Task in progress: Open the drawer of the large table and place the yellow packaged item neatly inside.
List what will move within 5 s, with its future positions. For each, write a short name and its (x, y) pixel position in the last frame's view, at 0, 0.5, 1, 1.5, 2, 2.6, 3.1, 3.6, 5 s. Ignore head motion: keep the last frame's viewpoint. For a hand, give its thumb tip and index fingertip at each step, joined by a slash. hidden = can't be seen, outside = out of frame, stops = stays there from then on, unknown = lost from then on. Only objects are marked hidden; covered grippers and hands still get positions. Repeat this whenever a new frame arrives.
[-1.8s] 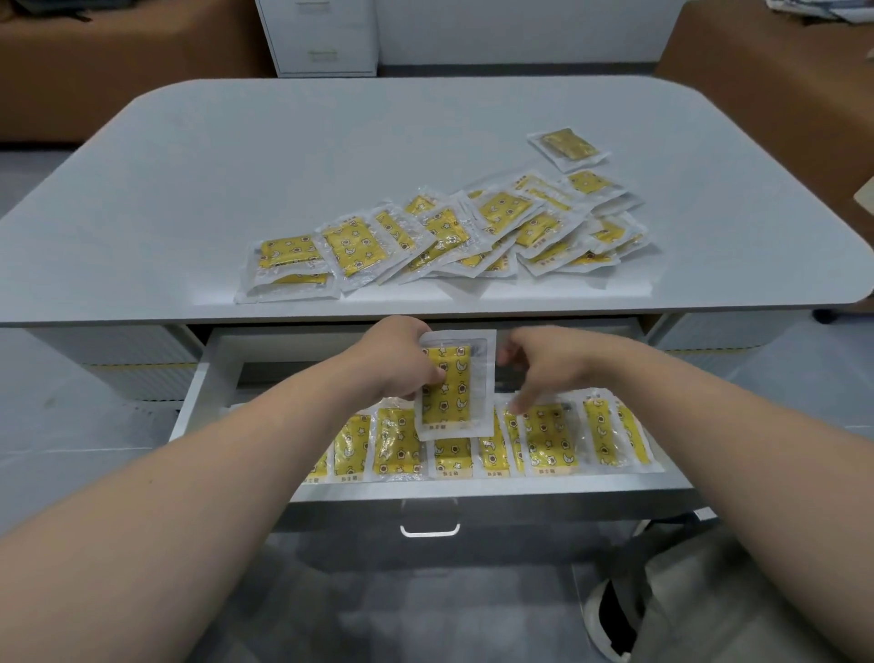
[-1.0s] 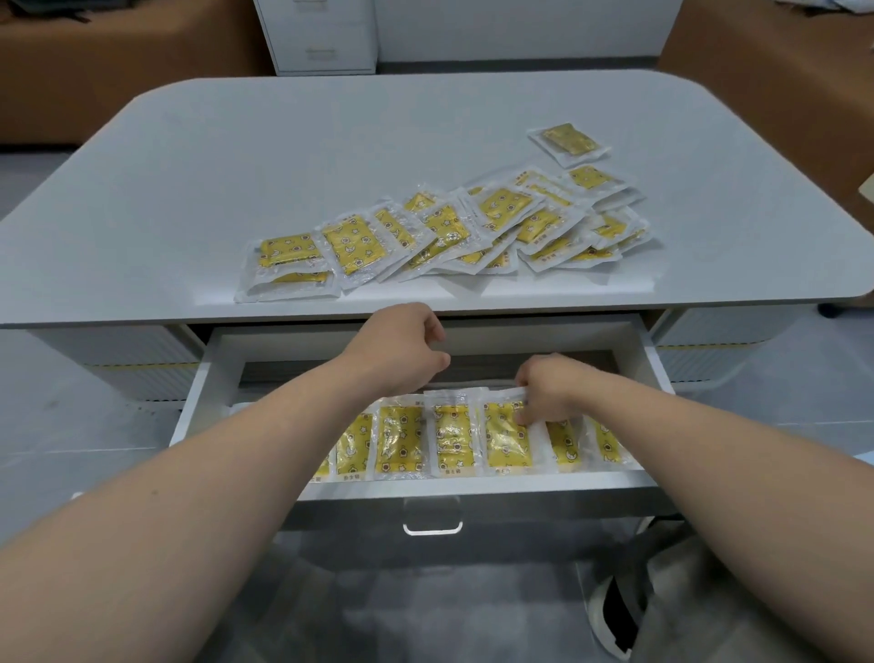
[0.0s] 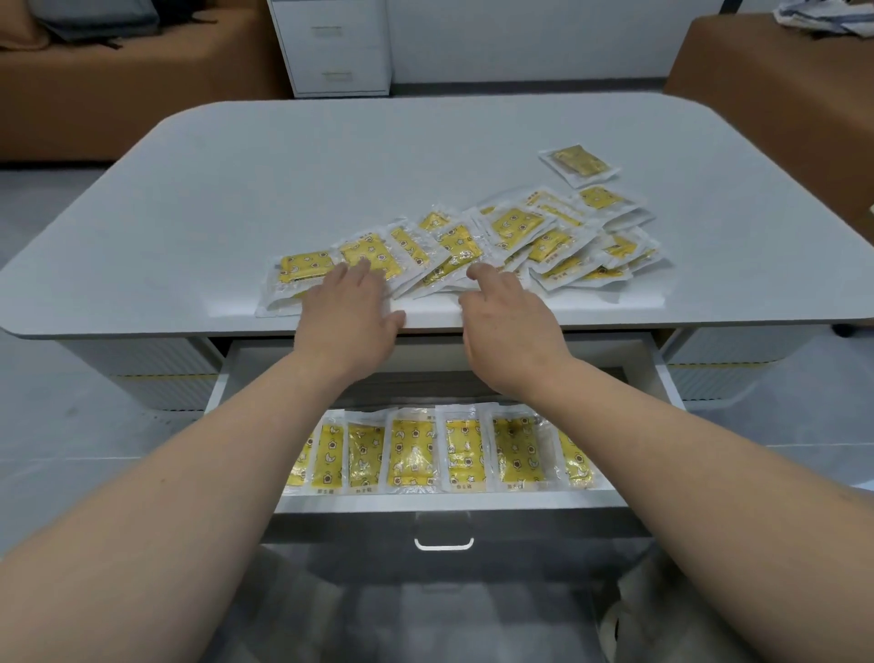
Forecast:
yellow packet in clear wrapper: (371, 256) (379, 279) (397, 298) (405, 316) (408, 320) (411, 319) (411, 318) (417, 330) (427, 441)
yellow packet in clear wrapper: (408, 245) (408, 245) (408, 245) (408, 245) (419, 271) (457, 314) (463, 323) (461, 328) (486, 449)
left hand: (396, 309)/(377, 275) (407, 317)/(403, 300) (412, 321)/(395, 297) (409, 316)/(389, 286) (409, 324)/(393, 283) (410, 327)/(391, 271) (414, 331)/(400, 267) (402, 321)/(411, 288) (438, 421)/(438, 399)
right hand: (479, 325)/(473, 309) (470, 320)/(460, 279) (460, 310)/(461, 298) (435, 285)/(428, 251) (442, 309)/(456, 301) (473, 352)/(475, 325) (465, 327)/(460, 261) (465, 325)/(473, 310) (501, 414)/(491, 392)

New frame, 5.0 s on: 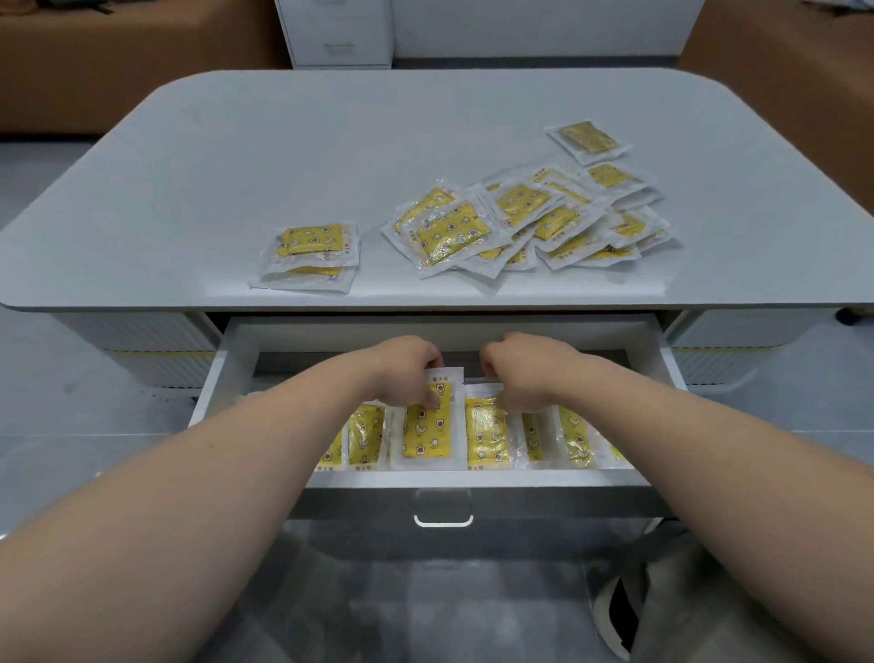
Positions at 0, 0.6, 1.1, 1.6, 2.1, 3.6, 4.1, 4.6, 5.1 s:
yellow packet in clear wrapper: (313, 241) (313, 241) (313, 241) (317, 240) (351, 268) (437, 376) (472, 391) (473, 373) (468, 370)
yellow packet in clear wrapper: (307, 273) (307, 273) (307, 273) hidden hidden (394, 395) (366, 401) (386, 429) (390, 430)
left hand: (440, 401)/(440, 378) (445, 413)/(437, 381) (458, 362)/(439, 355) (375, 268)/(304, 234) (386, 328)/(342, 270) (381, 379)/(388, 359) (359, 382)/(356, 376) (377, 406)/(375, 390) (384, 424)/(376, 364)
right hand: (503, 395)/(493, 373) (492, 376)/(483, 369) (474, 312)/(488, 315) (462, 280)/(470, 287) (451, 289)/(460, 296) (443, 383)/(433, 370) (479, 381)/(479, 379) (474, 378)/(494, 355) (465, 376)/(472, 352)

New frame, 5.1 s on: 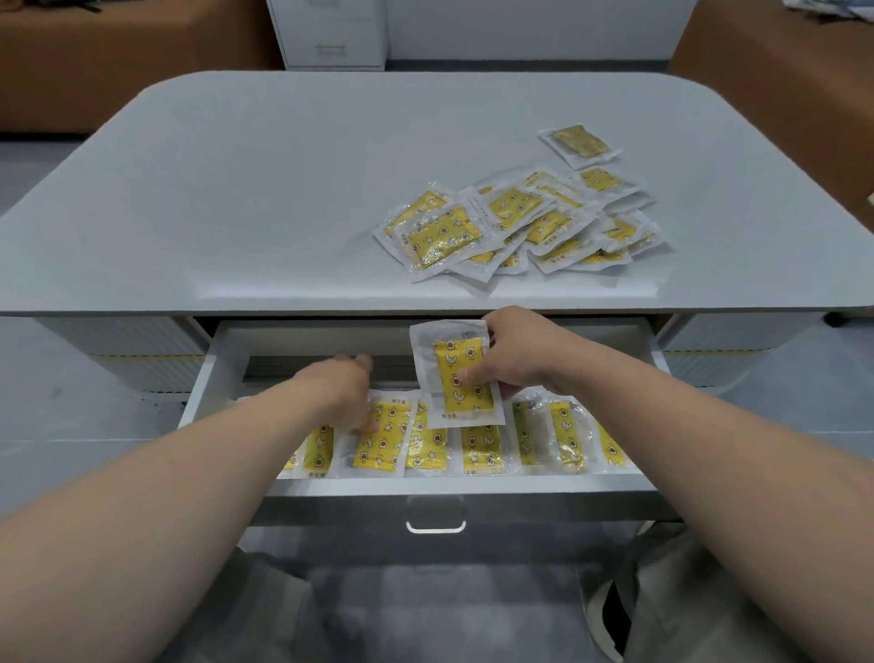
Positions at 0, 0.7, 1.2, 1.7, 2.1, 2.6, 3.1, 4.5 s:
yellow packet in clear wrapper: (460, 375) (342, 417) (334, 440) stops
yellow packet in clear wrapper: (442, 235) (442, 235) (442, 235) (442, 235) (441, 235) (402, 257) (403, 282) (314, 350)
yellow packet in clear wrapper: (482, 257) (482, 257) (482, 257) (482, 257) (481, 259) (476, 272) (467, 299) (414, 339)
left hand: (376, 428)/(368, 368) (352, 394)/(347, 379) (344, 420)/(319, 384) (430, 278)/(413, 288) (449, 305)/(430, 262) (385, 284)/(383, 298) (387, 277)/(373, 279) (325, 346)/(306, 338)
right hand: (457, 381)/(465, 356) (415, 383)/(424, 390) (432, 357)/(439, 368) (488, 283)/(488, 293) (490, 260)/(489, 260) (494, 255)/(504, 273) (479, 296)/(508, 280) (417, 339)/(430, 287)

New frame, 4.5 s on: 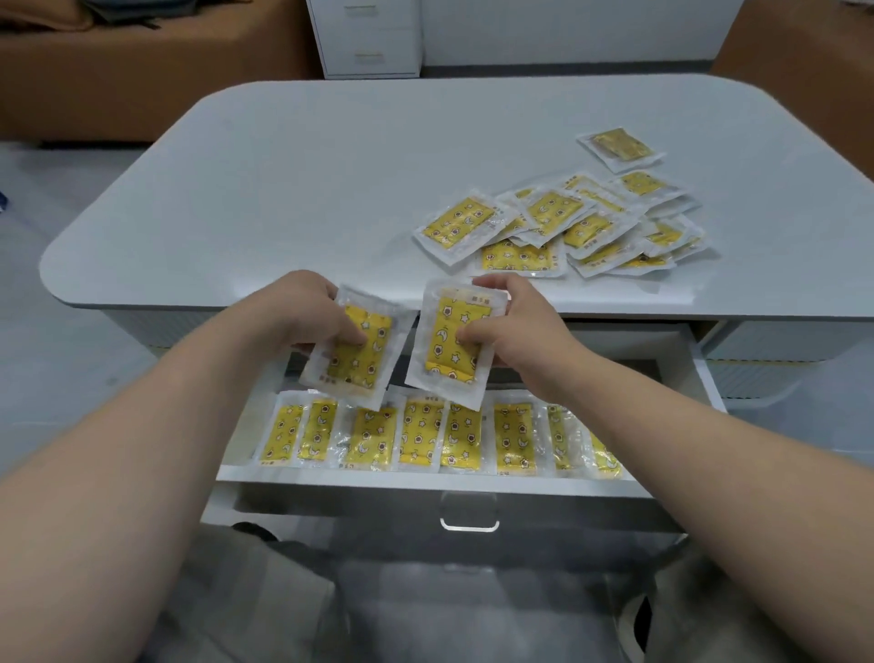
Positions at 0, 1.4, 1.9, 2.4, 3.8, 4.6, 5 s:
yellow packet in clear wrapper: (358, 347) (339, 434) stops
yellow packet in clear wrapper: (455, 339) (305, 401) (288, 427) (286, 439) stops
yellow packet in clear wrapper: (457, 221) (457, 221) (457, 221) (457, 221) (454, 244) (469, 282) (440, 305)
yellow packet in clear wrapper: (552, 211) (552, 211) (552, 211) (552, 211) (560, 243) (569, 267) (583, 233)
left hand: (367, 344)/(350, 335) (315, 389)/(310, 357) (274, 411)/(276, 398) (327, 385)/(325, 396) (462, 292)/(466, 273) (450, 297)/(451, 283) (451, 308)/(415, 238)
right hand: (457, 339)/(471, 289) (431, 374)/(430, 364) (437, 376)/(433, 364) (444, 351)/(440, 345) (565, 267)/(573, 270) (579, 271)/(595, 254) (595, 261)/(628, 207)

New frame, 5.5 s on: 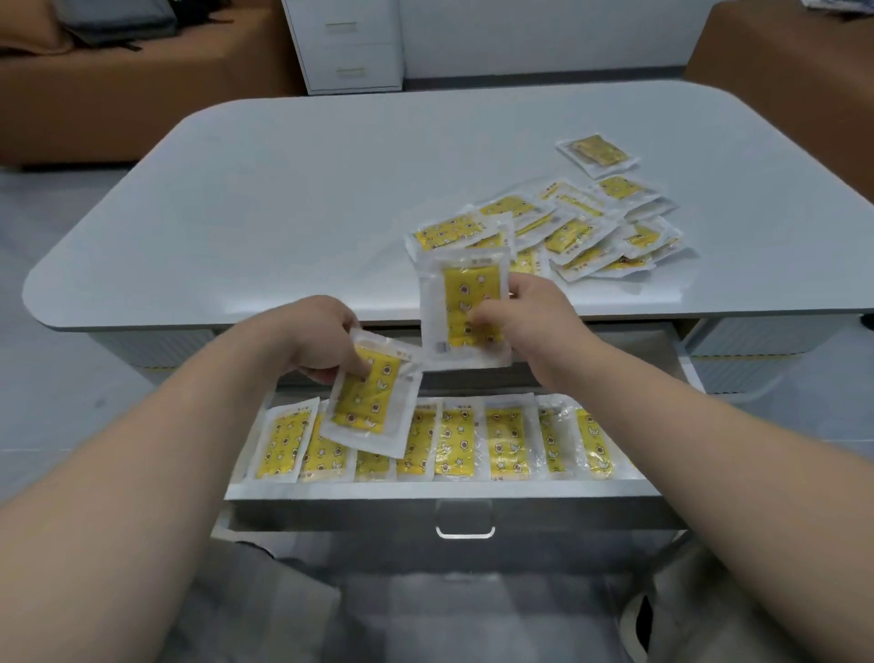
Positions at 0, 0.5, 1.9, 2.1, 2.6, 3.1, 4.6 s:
yellow packet in clear wrapper: (369, 391) (311, 441) (301, 448) stops
yellow packet in clear wrapper: (468, 305) (419, 386) (359, 437) stops
yellow packet in clear wrapper: (449, 231) (449, 231) (449, 231) (449, 231) (449, 231) (427, 246) (436, 306)
yellow packet in clear wrapper: (485, 245) (485, 245) (485, 245) (485, 245) (485, 245) (482, 244) (512, 270)
left hand: (368, 371)/(363, 354) (304, 428)/(291, 417) (359, 420)/(351, 396) (348, 397)/(355, 383) (442, 275)/(430, 249) (458, 280)/(439, 280) (443, 301)/(419, 274)
right hand: (467, 313)/(465, 301) (429, 398)/(418, 377) (428, 417)/(422, 399) (434, 399)/(426, 386) (516, 279)/(512, 247) (515, 251)/(507, 254) (547, 260)/(555, 232)

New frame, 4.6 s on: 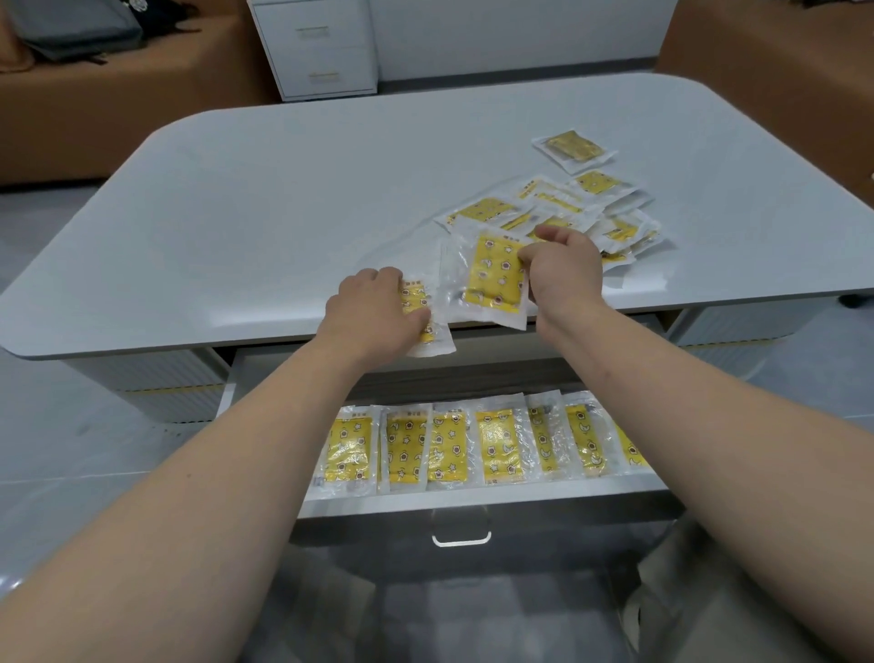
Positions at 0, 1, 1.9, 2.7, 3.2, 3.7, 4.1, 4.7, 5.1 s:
yellow packet in clear wrapper: (419, 312) (369, 296) (442, 420) (443, 445) stops
yellow packet in clear wrapper: (493, 272) (405, 448) (396, 450) stops
yellow packet in clear wrapper: (472, 270) (472, 270) (472, 270) (493, 261) (468, 277) (464, 299) (463, 297) (467, 300) (481, 311)
yellow packet in clear wrapper: (545, 234) (545, 234) (545, 234) (545, 234) (545, 234) (537, 234) (552, 228) (591, 222) (567, 227)
left hand: (426, 307)/(400, 281) (346, 267)/(353, 269) (430, 320)/(420, 312) (491, 282)/(483, 253) (461, 289)/(446, 286) (470, 306)/(429, 286) (473, 305)/(427, 272) (477, 307)/(442, 265) (470, 296)/(467, 275)
right hand: (527, 260)/(533, 231) (423, 425)/(405, 419) (447, 438)/(455, 435) (539, 253)/(546, 253) (557, 229)/(553, 230) (550, 235)/(546, 237) (564, 225)/(573, 216) (626, 224)/(645, 165) (612, 228)/(584, 187)

